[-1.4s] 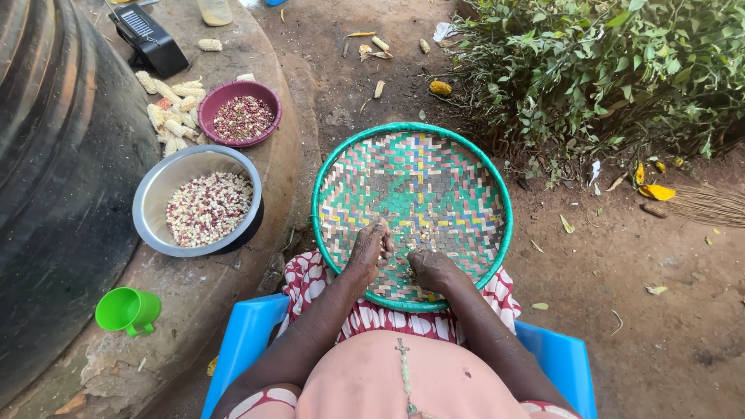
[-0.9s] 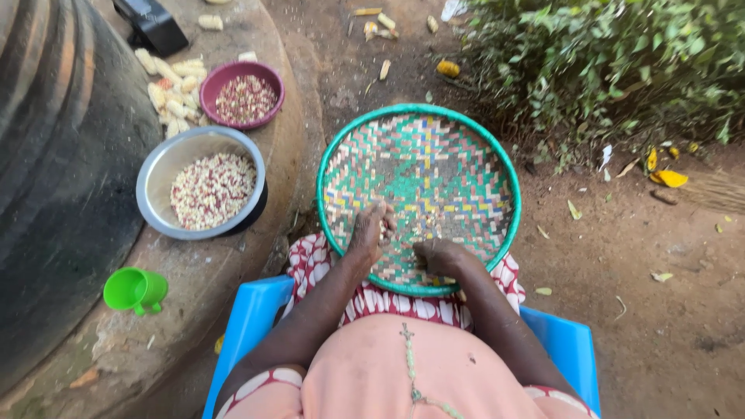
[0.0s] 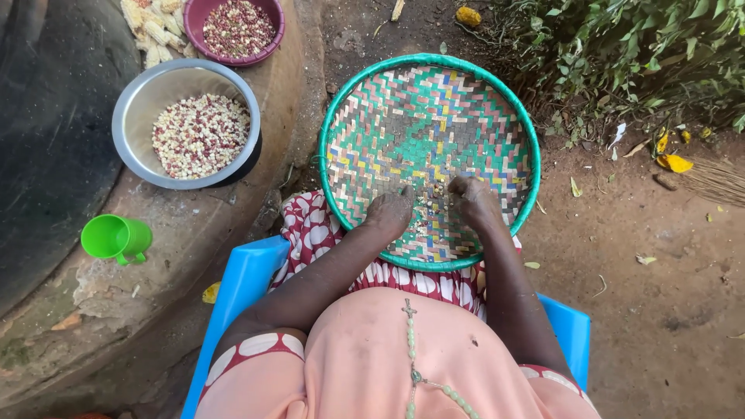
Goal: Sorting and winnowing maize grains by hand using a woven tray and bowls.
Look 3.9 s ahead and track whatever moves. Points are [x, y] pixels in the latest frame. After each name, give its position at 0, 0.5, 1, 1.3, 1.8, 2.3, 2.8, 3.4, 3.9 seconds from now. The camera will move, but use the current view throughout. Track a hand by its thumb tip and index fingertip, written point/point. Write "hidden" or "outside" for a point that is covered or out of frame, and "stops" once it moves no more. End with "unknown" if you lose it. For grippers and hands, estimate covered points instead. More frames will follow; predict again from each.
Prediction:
handful of maize kernels: hidden hidden [412, 199] [398, 202] [400, 201] [397, 196] [399, 198] hidden hidden
left hand: [405, 209]/[404, 193] [401, 206]/[400, 197] [413, 201]/[412, 210] [408, 185]/[414, 190] [409, 178]/[412, 191] [403, 174]/[408, 184] [406, 178]/[411, 186] [419, 219]/[417, 218] [413, 240]/[418, 221]
right hand: [451, 198]/[447, 194] [430, 188]/[427, 190] [434, 196]/[441, 188] [420, 179]/[425, 176] [425, 203]/[416, 198] [453, 188]/[452, 181] [439, 180]/[440, 178] [427, 199]/[431, 197] [428, 222]/[423, 218]

